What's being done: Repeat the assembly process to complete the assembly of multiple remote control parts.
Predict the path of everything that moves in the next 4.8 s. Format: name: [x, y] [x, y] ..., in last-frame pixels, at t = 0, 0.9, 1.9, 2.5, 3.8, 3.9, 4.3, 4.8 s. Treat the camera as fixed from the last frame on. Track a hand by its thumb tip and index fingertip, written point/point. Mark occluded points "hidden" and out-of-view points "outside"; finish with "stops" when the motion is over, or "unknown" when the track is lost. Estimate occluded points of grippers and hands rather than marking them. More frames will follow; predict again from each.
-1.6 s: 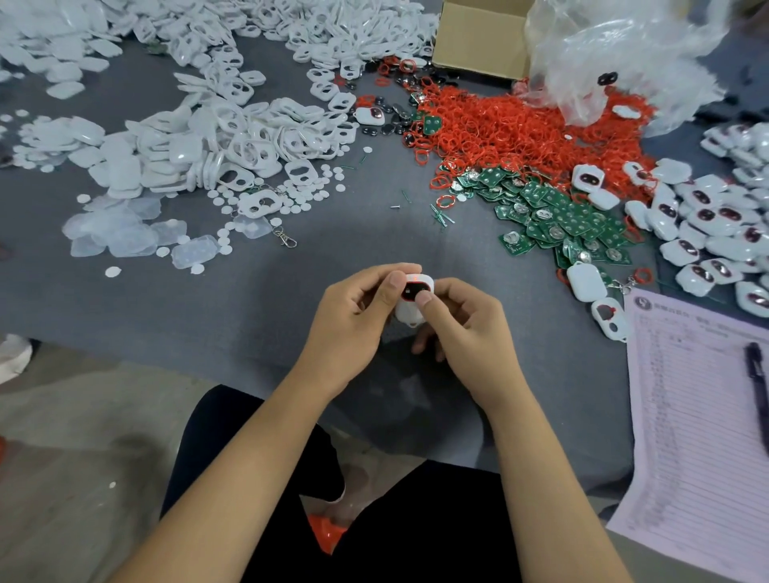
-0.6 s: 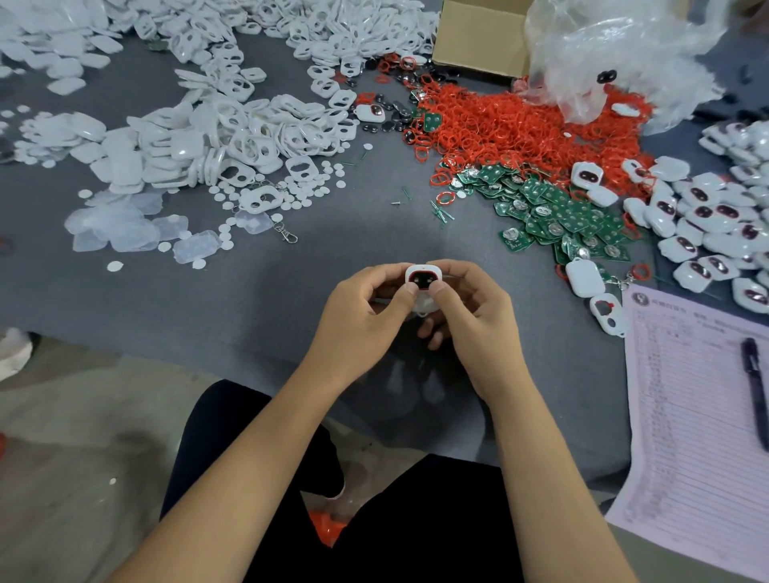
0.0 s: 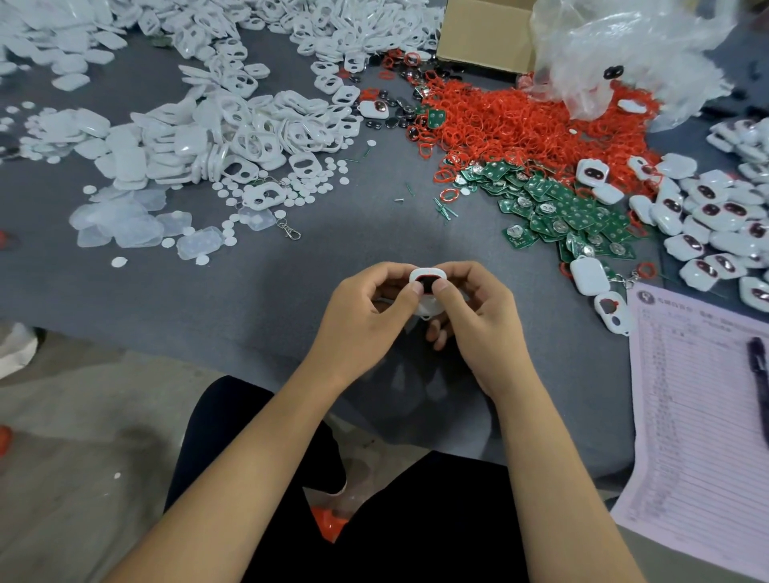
assembled white remote with black and red face: [428, 291] [443, 277] [594, 350] hidden hidden hidden hidden hidden
white front shell with holes: [264, 194] [264, 194] hidden hidden [260, 180] [259, 175] [328, 234] [376, 275]
translucent plastic insert: [257, 218] [257, 218] [257, 218] [257, 218] [257, 218] [257, 218] [265, 227] [284, 254]
left hand: [411, 285]/[421, 275] [418, 291]/[427, 278] [586, 273]/[603, 300] [541, 289]/[565, 303] [244, 248]/[233, 231] [259, 253]/[243, 229] [275, 252]/[271, 242] [276, 258]/[274, 257]
right hand: [438, 283]/[431, 281] [443, 286]/[442, 261] [612, 345]/[594, 352] [568, 299]/[563, 295] [276, 204]/[274, 201] [281, 196]/[276, 193] [335, 250]/[336, 249] [359, 283]/[381, 262]

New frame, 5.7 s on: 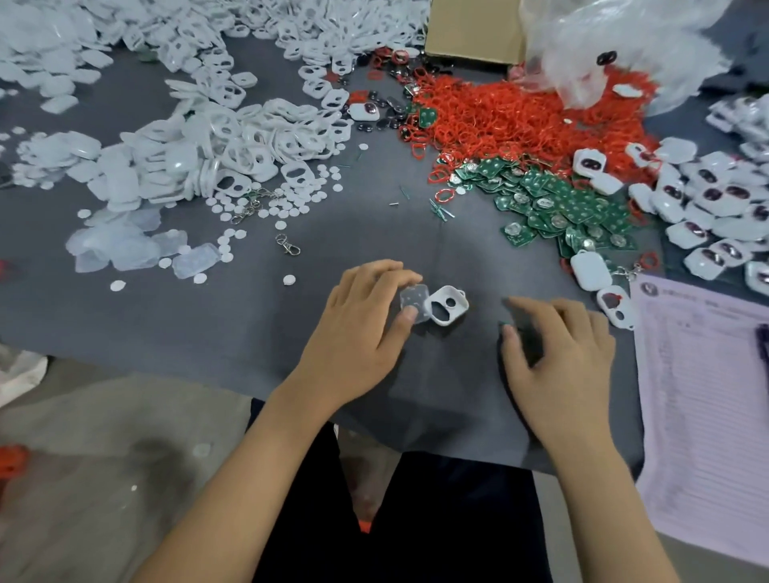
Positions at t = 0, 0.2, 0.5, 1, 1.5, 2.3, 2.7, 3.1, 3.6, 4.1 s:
translucent plastic insert: [415, 303] [415, 306] [413, 309] [417, 320] [413, 312] stops
left hand: [406, 309]/[411, 283] [424, 331]/[433, 292] [427, 326]/[428, 319] [429, 337]/[421, 301] [417, 322]/[405, 308] [412, 326]/[413, 313] [354, 303]/[356, 292] [188, 260]/[193, 258] [149, 201]/[128, 178] [128, 188]/[114, 170]
right hand: [513, 330]/[515, 307] [518, 335]/[521, 325] [525, 329]/[527, 332] [487, 336]/[483, 321] [455, 338]/[451, 327] [459, 342]/[457, 331] [420, 319]/[416, 316] [235, 267]/[224, 257] [170, 204]/[162, 183] [168, 178]/[165, 154]

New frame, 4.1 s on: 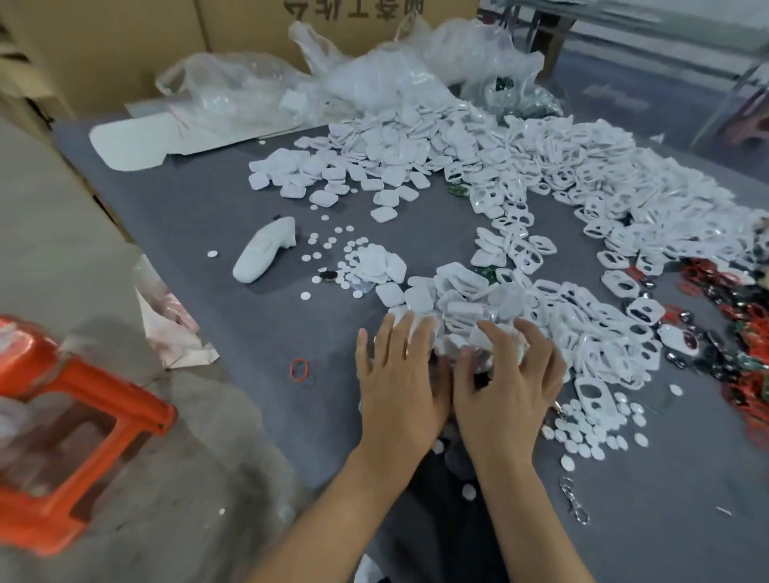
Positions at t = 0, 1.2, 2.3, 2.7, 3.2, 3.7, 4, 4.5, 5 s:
left hand: [442, 356]/[429, 322] outside outside outside outside outside outside outside outside
right hand: [473, 353]/[483, 332] outside outside outside outside outside outside outside outside

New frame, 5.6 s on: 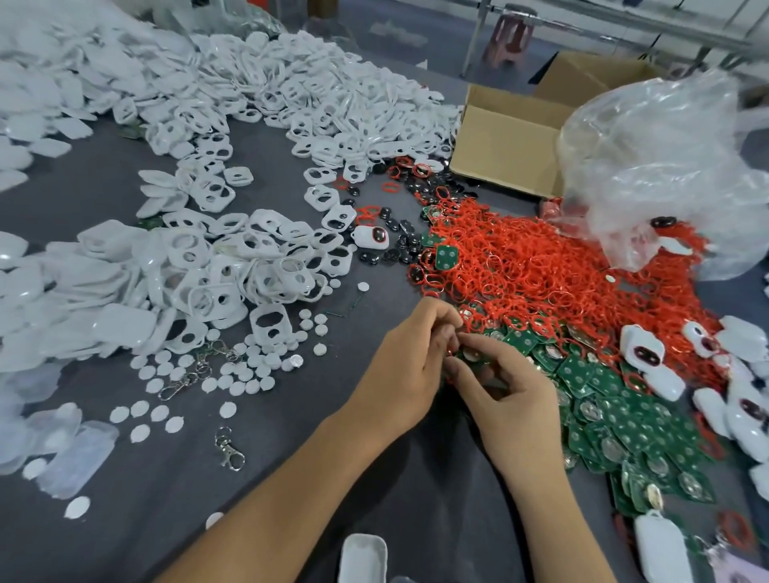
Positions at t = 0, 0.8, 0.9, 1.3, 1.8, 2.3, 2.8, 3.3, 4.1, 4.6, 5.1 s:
green circuit board: hidden [481, 360] [482, 359] [478, 367] [478, 518] [457, 540] [514, 537] [497, 550] hidden hidden outside
red oval ring: hidden hidden hidden [458, 384] [450, 458] [441, 552] [442, 552] [442, 552] [442, 548] [486, 536] [503, 557]
black oval face piece: hidden hidden hidden [371, 376] [401, 474] [405, 492] [393, 510] stops
small white round button: [214, 521] [214, 521] [214, 521] [214, 521] [214, 521] [214, 521] [270, 551] outside hidden hidden hidden
left hand: [446, 327]/[458, 327] [378, 272]/[370, 253] [387, 278]/[377, 268] [374, 377]/[371, 356] [386, 483]/[395, 457] [391, 505]/[405, 479] [271, 512]/[260, 475] [310, 577]/[338, 554] outside outside outside
right hand: [449, 366]/[456, 342] [471, 364]/[464, 348] [471, 364]/[463, 347] [473, 367]/[462, 352] [470, 509]/[475, 478] [461, 513]/[444, 501] [495, 510]/[482, 497] [523, 517]/[503, 498] [460, 568]/[447, 547] [485, 547]/[483, 566] [498, 573]/[513, 555]

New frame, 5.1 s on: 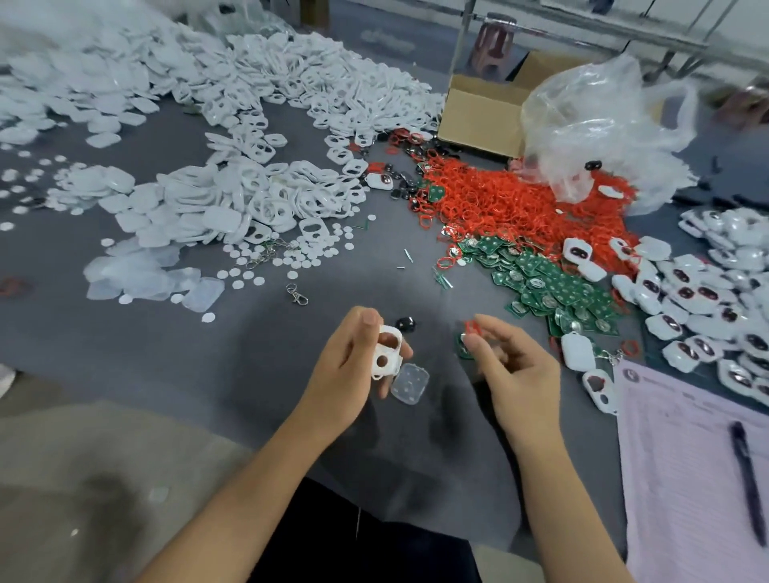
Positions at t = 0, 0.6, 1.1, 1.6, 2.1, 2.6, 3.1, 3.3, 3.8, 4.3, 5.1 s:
white front shell with holes: [386, 352] [392, 328] [398, 336] [397, 336] [400, 336] [400, 337] [402, 338] [403, 339] [400, 346] [397, 350] [403, 361]
red oval ring: [472, 329] [397, 320] [408, 335] [409, 333] [413, 336] [413, 337] [414, 336] [414, 338] [410, 341] [409, 343] [408, 349]
left hand: [376, 306]/[389, 339] [384, 318]/[403, 314] [393, 335]/[409, 344] [398, 333]/[406, 342] [396, 334]/[410, 335] [399, 330]/[411, 341] [406, 335]/[415, 342] [399, 332]/[415, 340] [393, 337]/[408, 349] [391, 341]/[403, 351] [403, 346]/[417, 359]
right hand: [469, 336]/[477, 318] [403, 335]/[406, 313] [407, 345]/[412, 321] [410, 342]/[412, 320] [414, 346]/[417, 327] [411, 344]/[414, 327] [418, 346]/[418, 328] [416, 345]/[417, 329] [408, 349]/[412, 332] [406, 352]/[411, 333] [409, 361]/[413, 341]

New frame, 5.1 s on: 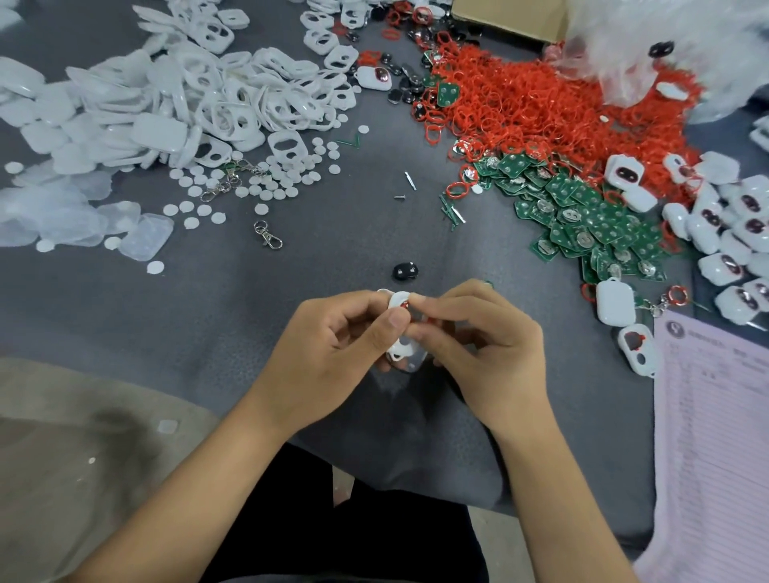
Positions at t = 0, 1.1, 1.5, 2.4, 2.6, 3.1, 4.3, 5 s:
white front shell with holes: [401, 325] [413, 326] [400, 314] [399, 306] [399, 304] [396, 308] stops
red oval ring: [408, 309] [417, 314] [406, 302] [430, 285] [421, 295] [411, 298] hidden [399, 299]
left hand: [401, 308]/[419, 323] [394, 310]/[412, 331] [387, 295]/[402, 315] [388, 286]/[411, 294] [387, 290]/[405, 301] [382, 287]/[408, 308] [392, 300]/[414, 297] [389, 292]/[421, 295]
right hand: [409, 324]/[415, 300] [436, 287]/[418, 325] [413, 308]/[416, 280] [427, 299]/[447, 264] [415, 302]/[426, 277] [412, 309]/[417, 284] [404, 317]/[411, 291] [413, 305]/[403, 324]

